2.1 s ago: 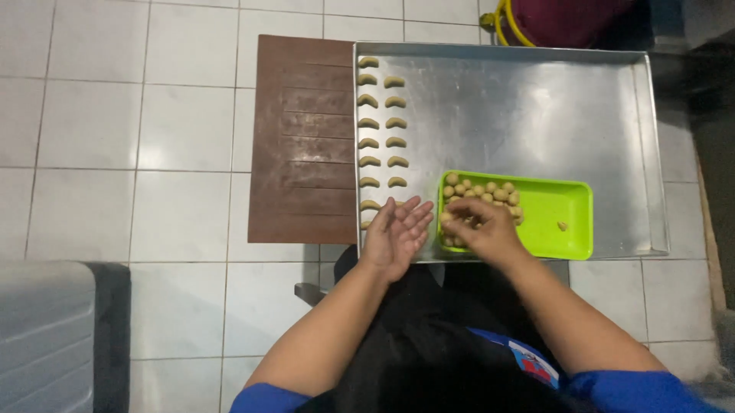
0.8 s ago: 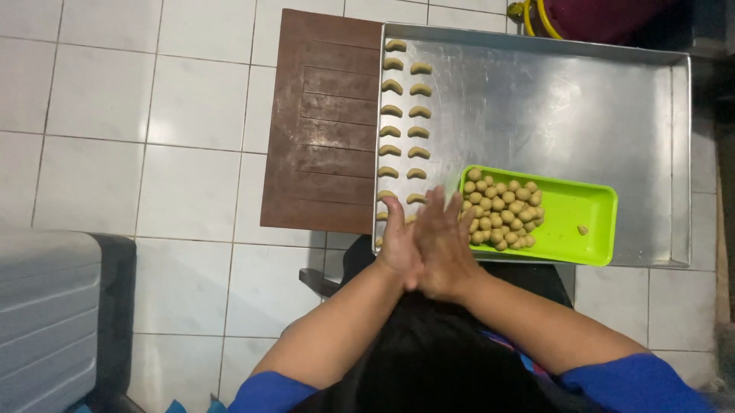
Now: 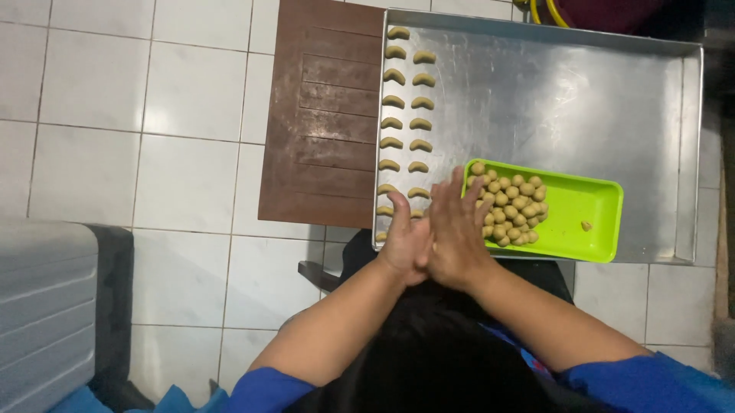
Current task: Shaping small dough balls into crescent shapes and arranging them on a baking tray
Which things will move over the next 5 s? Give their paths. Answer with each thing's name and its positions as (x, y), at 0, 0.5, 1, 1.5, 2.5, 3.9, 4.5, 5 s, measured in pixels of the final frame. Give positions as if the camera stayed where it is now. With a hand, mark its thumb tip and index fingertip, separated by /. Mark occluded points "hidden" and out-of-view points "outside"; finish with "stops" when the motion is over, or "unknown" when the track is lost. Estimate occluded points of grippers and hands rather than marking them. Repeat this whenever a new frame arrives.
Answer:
left hand: (386, 192)/(467, 192) (399, 198)/(455, 190) (393, 182)/(469, 182) (392, 183)/(452, 174) (398, 205)/(447, 190) (385, 200)/(435, 181) (388, 204)/(438, 184) (385, 184)/(456, 174)
right hand: (412, 240)/(441, 182) (433, 217)/(469, 153) (406, 256)/(436, 173) (402, 284)/(417, 191) (435, 216)/(464, 152) (402, 298)/(424, 201) (424, 259)/(449, 173) (415, 264)/(437, 181)

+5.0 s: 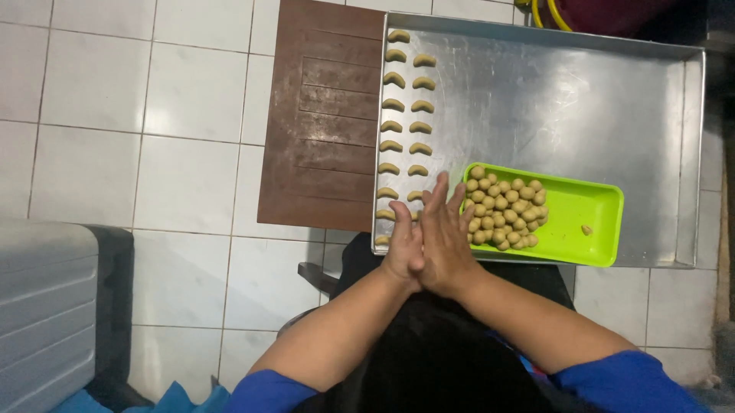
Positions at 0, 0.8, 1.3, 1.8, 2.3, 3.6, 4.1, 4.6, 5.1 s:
small piece of yellow dough: hidden (433, 246) (433, 229) (445, 57) (425, 43) stops
left hand: (384, 189)/(455, 179) (395, 198)/(419, 182) (401, 197)/(404, 179) (383, 188)/(395, 185) (378, 185)/(389, 183) (380, 188)/(388, 184) (386, 183)/(394, 178) (381, 176)/(394, 179) (414, 185)/(438, 188)
right hand: (414, 269)/(437, 186) (434, 250)/(429, 237) (434, 231)/(429, 222) (447, 63)/(450, 57) (429, 51)/(430, 43) (434, 73)/(439, 63) (501, 162)/(502, 150) (521, 219)/(516, 201) (467, 225)/(474, 204)

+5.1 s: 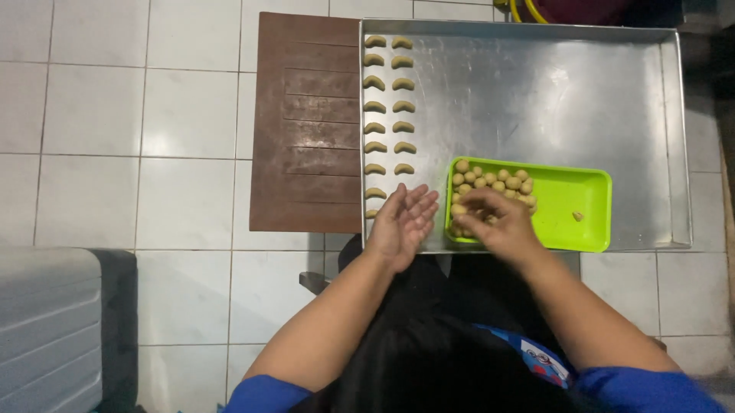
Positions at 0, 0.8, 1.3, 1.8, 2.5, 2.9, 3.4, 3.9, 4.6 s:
left hand: (401, 185)/(426, 186) (382, 290)/(385, 187) (426, 203)/(499, 205) (518, 297)/(549, 189) (442, 233)/(516, 224) (454, 343)/(494, 229) (432, 282)/(504, 203) (432, 241)/(530, 241) (429, 232)/(518, 226)
right hand: (456, 220)/(461, 199) (396, 257)/(409, 182) (433, 271)/(462, 191) (499, 246)/(532, 184) (463, 251)/(518, 200) (460, 318)/(495, 229) (441, 358)/(456, 269) (469, 293)/(491, 204) (457, 318)/(477, 225)

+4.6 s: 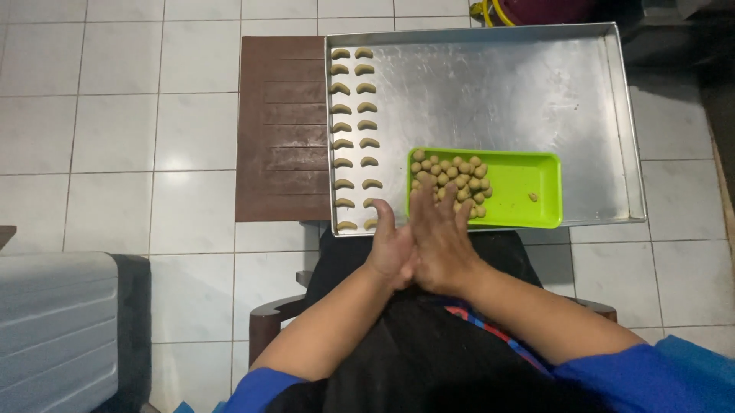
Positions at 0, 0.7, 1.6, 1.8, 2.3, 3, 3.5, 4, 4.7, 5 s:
small piece of yellow dough: hidden hidden hidden hidden hidden (389, 204) (400, 167) (410, 135) (388, 50) (389, 49)
left hand: (367, 199)/(452, 194) (379, 193)/(446, 187) (373, 200)/(431, 176) (374, 261)/(410, 180) (364, 185)/(418, 165) (342, 183)/(412, 164) (394, 180)/(397, 152) (364, 160)/(348, 140) (340, 185)/(329, 159) (343, 193)/(330, 162)
right hand: (397, 274)/(414, 194) (391, 300)/(403, 212) (415, 210)/(446, 146) (399, 217)/(432, 155) (401, 210)/(433, 141) (402, 203)/(406, 173) (400, 206)/(397, 199) (418, 144)/(416, 135) (396, 59)/(394, 49) (397, 60)/(396, 46)

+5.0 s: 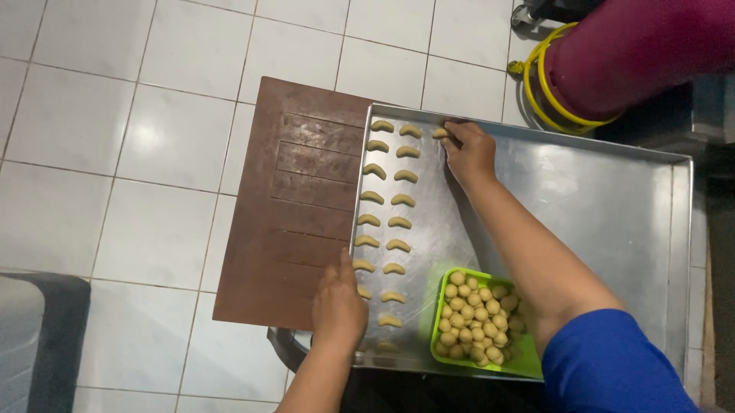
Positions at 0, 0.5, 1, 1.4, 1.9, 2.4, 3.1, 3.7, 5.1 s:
green plastic container of dough balls: (505, 327) (505, 327) (507, 325) (529, 336) (554, 345) stops
small piece of yellow dough: hidden hidden hidden hidden (530, 326) (435, 393) hidden hidden hidden
left hand: (353, 295)/(343, 251) (352, 298)/(343, 254) (397, 300)/(392, 281) (435, 346)/(433, 314) (454, 346)/(442, 313) (409, 319)/(460, 319) (380, 346)/(470, 349) (369, 331)/(444, 321) (384, 343)/(478, 351)
right hand: (442, 140)/(445, 124) (473, 198)/(476, 180) (562, 321)/(580, 300) (601, 335)/(614, 314) (528, 335)/(530, 320) (425, 407)/(428, 381) outside/(385, 350) (356, 406)/(406, 326) (403, 385)/(470, 303)

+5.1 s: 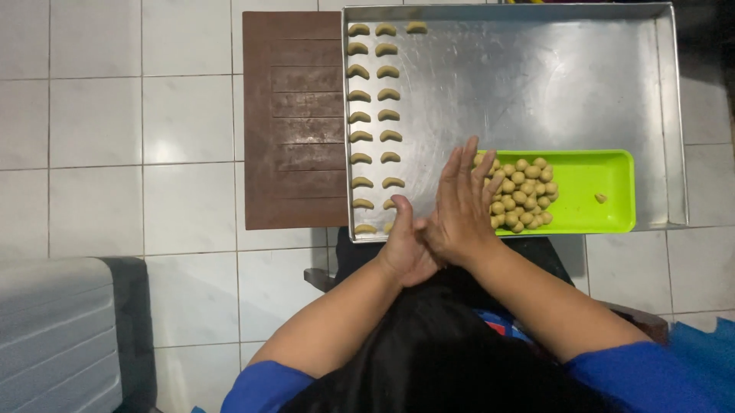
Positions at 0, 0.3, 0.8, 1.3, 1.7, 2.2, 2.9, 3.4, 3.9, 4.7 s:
left hand: (383, 190)/(471, 189) (378, 197)/(463, 200) (390, 193)/(472, 195) (385, 188)/(473, 186) (382, 261)/(415, 169) (379, 186)/(461, 184) (387, 177)/(472, 174) (379, 294)/(396, 191) (382, 197)/(441, 189) (380, 195)/(448, 191)
right hand: (407, 224)/(455, 149) (398, 252)/(430, 177) (408, 228)/(449, 152) (385, 254)/(414, 175) (395, 260)/(428, 176) (381, 301)/(393, 210) (396, 231)/(429, 163) (396, 269)/(420, 185) (389, 305)/(397, 217) (386, 303)/(396, 213)

